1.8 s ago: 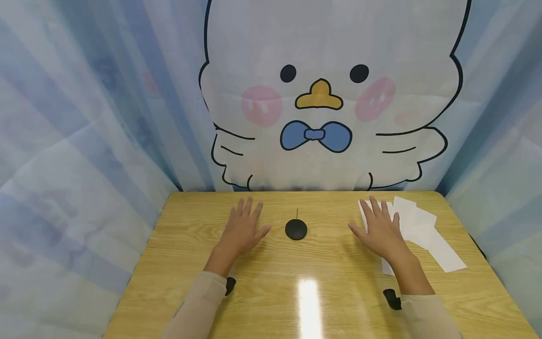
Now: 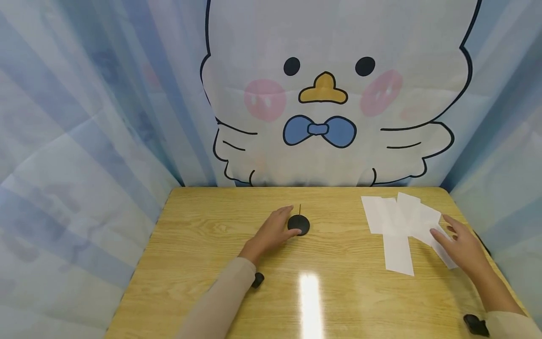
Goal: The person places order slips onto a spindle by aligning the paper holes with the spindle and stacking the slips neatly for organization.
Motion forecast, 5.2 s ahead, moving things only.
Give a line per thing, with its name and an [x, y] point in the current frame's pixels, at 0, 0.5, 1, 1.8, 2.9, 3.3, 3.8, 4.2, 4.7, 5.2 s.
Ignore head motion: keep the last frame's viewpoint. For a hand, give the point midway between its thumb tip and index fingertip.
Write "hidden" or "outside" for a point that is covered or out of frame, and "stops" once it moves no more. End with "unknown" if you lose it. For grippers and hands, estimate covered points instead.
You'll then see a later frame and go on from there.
white paper order slip: [444, 248] [444, 248] [445, 246] [445, 246] [445, 242] [438, 233] [427, 224] [414, 217] [390, 209] [365, 207]
right hand: [437, 221] [444, 230] [449, 240] [451, 247] [457, 240] [454, 234] [439, 224] [426, 217] [403, 209] [377, 207]

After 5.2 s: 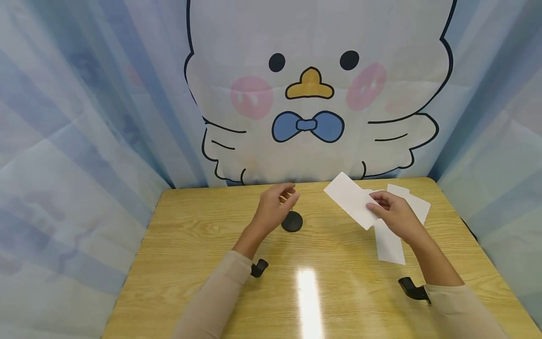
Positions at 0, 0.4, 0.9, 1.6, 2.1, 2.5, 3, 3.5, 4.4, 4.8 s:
white paper order slip: [353, 201] [337, 202] [326, 204] [316, 200] [315, 201] [314, 203] [314, 205] [312, 207] [312, 211] [311, 215]
left hand: [299, 190] [308, 189] [304, 192] [295, 189] [294, 193] [292, 195] [293, 196] [293, 196] [292, 199] [292, 202]
right hand: [367, 200] [351, 202] [338, 203] [333, 202] [334, 203] [333, 204] [333, 206] [332, 210] [330, 215] [328, 220]

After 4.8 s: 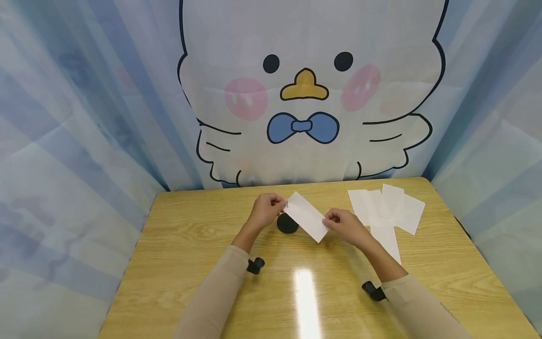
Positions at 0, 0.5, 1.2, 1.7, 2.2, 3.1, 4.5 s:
white paper order slip: [307, 217] [306, 223] [305, 229] stops
left hand: [287, 203] [288, 208] [289, 214] [288, 216] stops
right hand: [324, 221] [324, 229] [322, 236] [323, 238] [324, 239] [349, 223] [393, 235]

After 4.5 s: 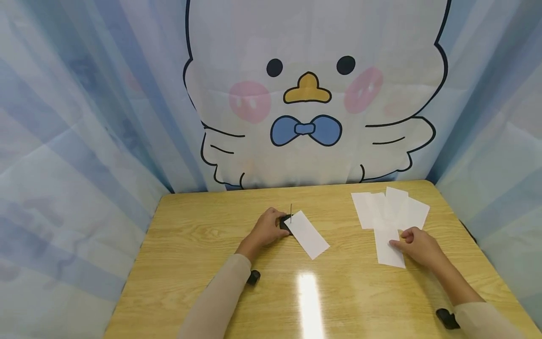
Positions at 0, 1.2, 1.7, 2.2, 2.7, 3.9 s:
white paper order slip: [389, 246] [389, 244] [388, 244] [389, 241] [387, 233] [361, 217]
left hand: [290, 222] [290, 222] [290, 222] [290, 221] [290, 222] [293, 199]
right hand: [397, 238] [396, 240] [394, 235] [396, 231] [393, 223] [368, 207]

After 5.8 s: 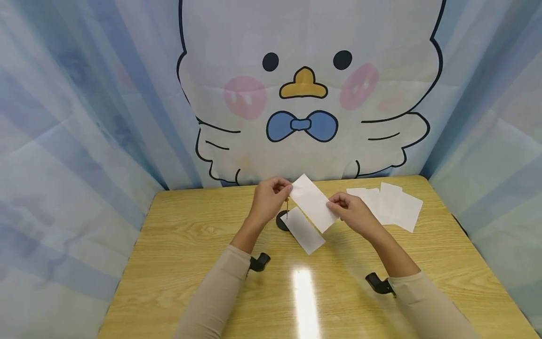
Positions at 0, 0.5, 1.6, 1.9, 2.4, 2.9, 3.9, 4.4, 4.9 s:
white paper order slip: [314, 203] [310, 207] [306, 212] [306, 213] [306, 214] [306, 216] [304, 226] [304, 229] [305, 231]
left hand: [294, 187] [289, 191] [287, 196] [287, 197] [287, 197] [286, 201] [286, 211] [287, 215] [287, 218]
right hand: [328, 204] [327, 210] [323, 215] [323, 217] [321, 218] [322, 219] [321, 229] [321, 232] [322, 234]

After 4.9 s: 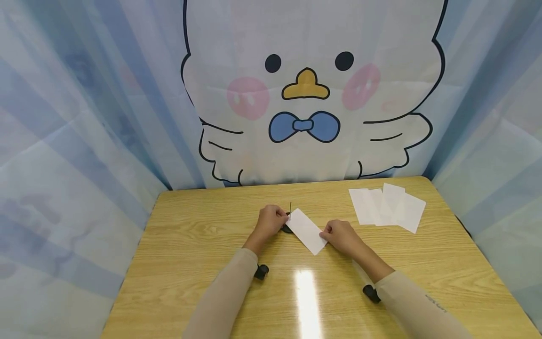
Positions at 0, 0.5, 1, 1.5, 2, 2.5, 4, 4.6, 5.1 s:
right hand: [324, 235] [325, 235] [331, 230] [350, 220] [374, 209] [400, 211] [417, 221] stops

